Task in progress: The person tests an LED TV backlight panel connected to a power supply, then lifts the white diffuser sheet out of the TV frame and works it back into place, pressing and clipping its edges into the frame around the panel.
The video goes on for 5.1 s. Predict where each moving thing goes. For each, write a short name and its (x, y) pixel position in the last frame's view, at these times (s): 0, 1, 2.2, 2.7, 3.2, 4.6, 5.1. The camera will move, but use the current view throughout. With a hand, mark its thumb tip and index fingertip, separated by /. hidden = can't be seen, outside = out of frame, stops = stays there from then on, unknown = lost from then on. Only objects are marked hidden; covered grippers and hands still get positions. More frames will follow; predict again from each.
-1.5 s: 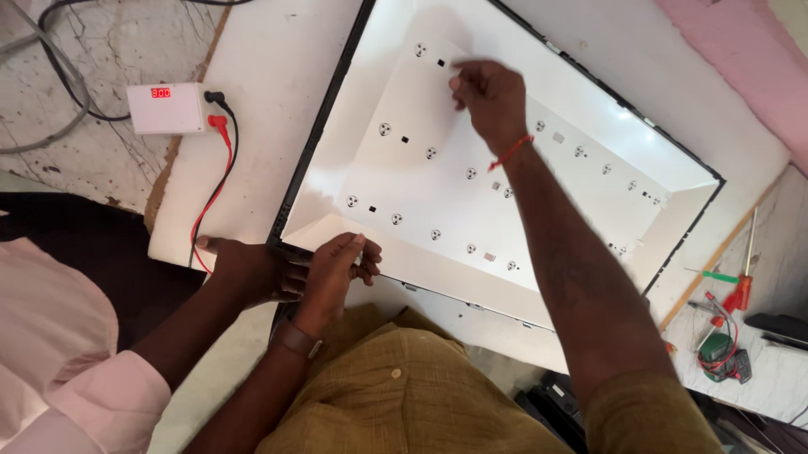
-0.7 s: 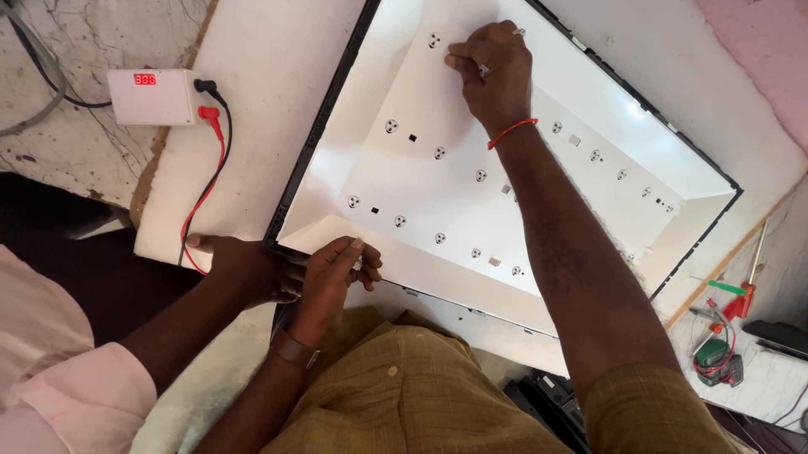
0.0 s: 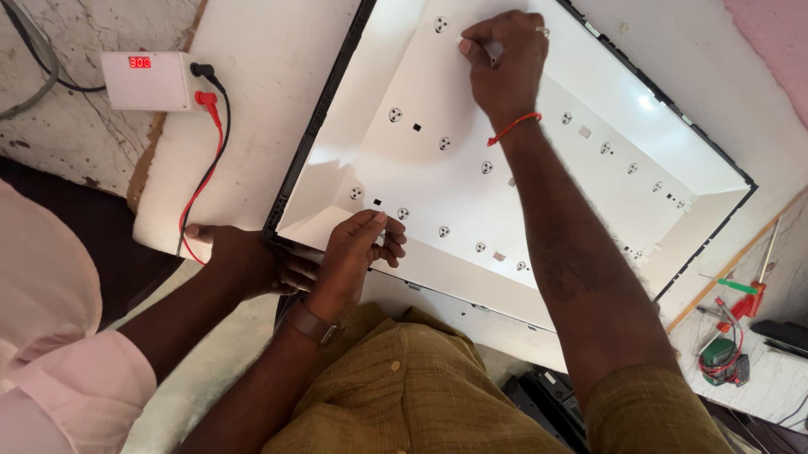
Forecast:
small white plastic support pin: hidden (379, 218) (414, 127) stops
small white plastic support pin: hidden hidden hidden hidden (377, 254) (377, 206) (376, 203)
left hand: (380, 217)/(398, 230) (364, 202)/(395, 198) (367, 238)/(393, 230) (355, 238)/(394, 231) (365, 245)/(390, 229) (344, 251)/(360, 241) (345, 247)/(362, 237)
right hand: (465, 43)/(467, 39) (398, 226)/(384, 210) (419, 137)/(418, 141) (422, 173)/(419, 138) (389, 271)/(382, 261) (383, 209)/(387, 213) (381, 201)/(393, 203)

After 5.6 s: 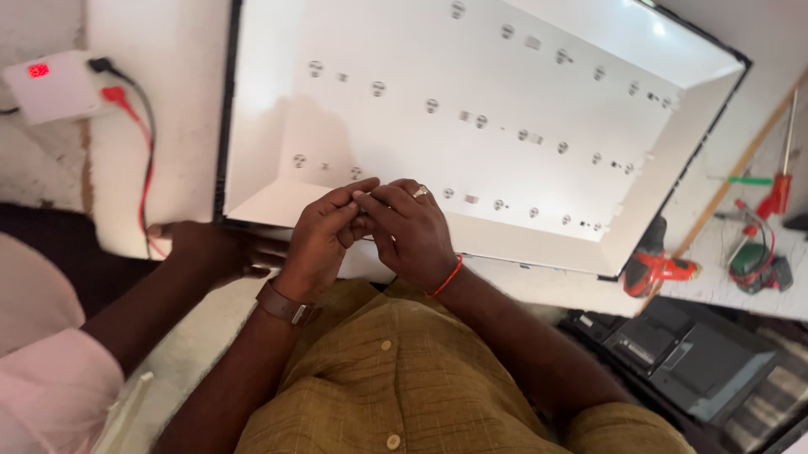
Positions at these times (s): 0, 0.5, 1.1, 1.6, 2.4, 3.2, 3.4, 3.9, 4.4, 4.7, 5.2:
small white plastic support pin: hidden (462, 224) (616, 186) (606, 175) stops
small white plastic support pin: hidden hidden hidden hidden hidden (547, 234) (644, 149) (652, 114) (657, 111) (647, 115) (647, 115)
small white plastic support pin: hidden hidden hidden hidden hidden hidden (521, 221) hidden hidden hidden (536, 234)
left hand: (352, 202)/(376, 185) (480, 223)/(497, 215) (496, 230)/(504, 225) (494, 226)/(502, 221) (545, 220)/(556, 218) (577, 237)/(585, 219) (550, 223)/(553, 205) (509, 224)/(513, 211) (509, 223)/(517, 212) (539, 226)/(546, 219) (553, 200)/(569, 215)
right hand: (374, 224)/(359, 196) (488, 235)/(496, 225) (640, 196)/(648, 190) (635, 180)/(638, 176) (666, 208)/(691, 189) (602, 248)/(597, 242) (682, 158)/(688, 155) (681, 114)/(689, 114) (683, 129)/(688, 118) (694, 133)/(703, 118) (562, 248)/(565, 234)

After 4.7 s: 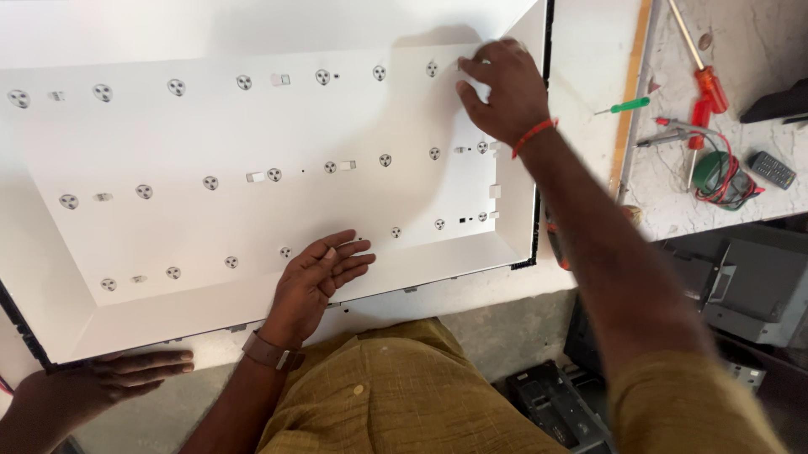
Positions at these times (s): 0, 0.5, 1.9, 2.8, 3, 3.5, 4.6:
small white plastic support pin: hidden (352, 252) (461, 236) stops
left hand: (332, 249)/(354, 233) (322, 221)/(375, 220) (343, 303)/(333, 274) (339, 311)/(328, 280) (340, 329)/(331, 296) (272, 365)/(249, 327) (238, 401)/(206, 369)
right hand: (468, 80)/(468, 61) (363, 264)/(351, 250) (464, 239)/(463, 238) (459, 236)/(467, 224) (461, 239)/(468, 231) (450, 282)/(473, 244) (451, 291)/(475, 252)

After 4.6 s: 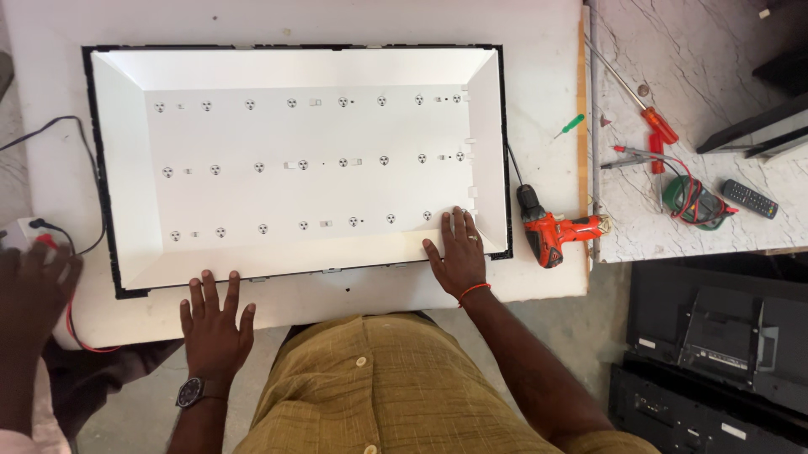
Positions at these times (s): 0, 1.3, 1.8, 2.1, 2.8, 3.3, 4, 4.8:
left hand: (251, 305)/(234, 273) (251, 308)/(231, 275) (245, 305)/(221, 273) (252, 306)/(228, 274) (451, 312)/(429, 303) (649, 261)/(633, 256) outside outside
right hand: (427, 242)/(448, 215) (432, 246)/(449, 215) (435, 262)/(456, 229) (444, 273)/(463, 241) (624, 376)/(638, 352) (731, 328)/(742, 313) outside outside

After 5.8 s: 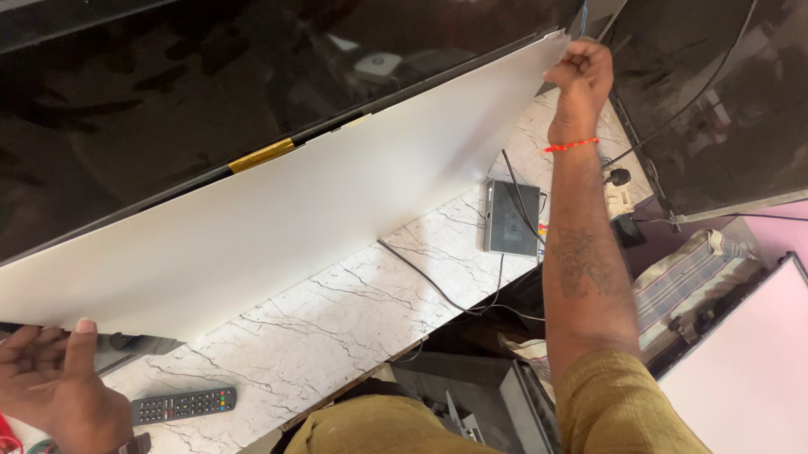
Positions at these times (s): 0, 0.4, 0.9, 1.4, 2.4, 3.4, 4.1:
white diffuser sheet: (316, 212) (315, 213) (306, 214) (301, 217) (340, 252) (362, 269) (337, 214)
left hand: (92, 329)/(42, 331) (91, 335)/(60, 339) (96, 324)/(43, 332) (102, 328)/(52, 332) (144, 352)/(116, 348) (137, 372)/(120, 371) outside
right hand: (550, 72)/(571, 46) (546, 73)/(577, 31) (414, 137)/(401, 103) (407, 135)/(404, 108) (523, 155)/(530, 143) (535, 220)/(546, 189) (510, 210)/(519, 192)

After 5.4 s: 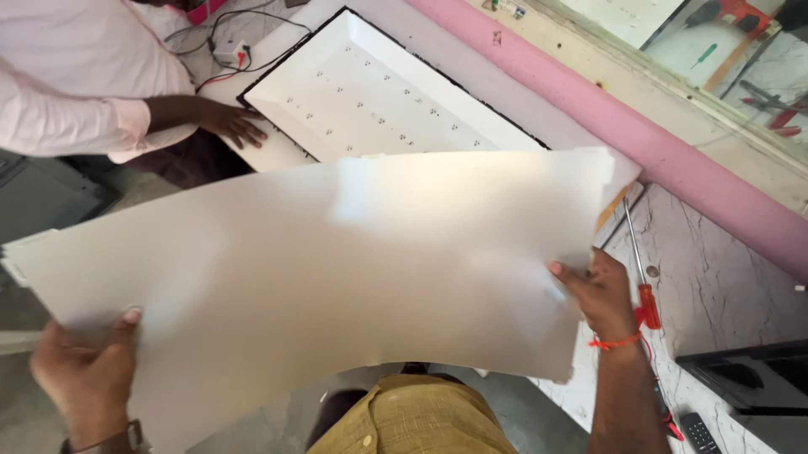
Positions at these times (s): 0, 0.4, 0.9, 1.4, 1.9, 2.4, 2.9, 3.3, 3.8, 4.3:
white diffuser sheet: (347, 271) (338, 195) (353, 166) (352, 147) (368, 134) (375, 126) (382, 135) (380, 137) (382, 143) (400, 167)
left hand: (140, 313)/(106, 299) (195, 145)/(171, 130) (263, 75)/(249, 63) (259, 70)/(246, 58) (288, 62)/(277, 47) (299, 55)/(299, 42) (301, 64)/(299, 52) (307, 71)/(302, 53) (312, 70)/(304, 47) (317, 70)/(309, 38)
right hand: (555, 267)/(560, 253) (517, 246)/(524, 239) (495, 266)/(506, 267) (478, 222)/(487, 224) (489, 214)/(499, 217) (498, 224)/(507, 225) (501, 226)/(510, 229) (494, 224)/(507, 225) (502, 242)/(526, 243) (513, 272)/(520, 284)

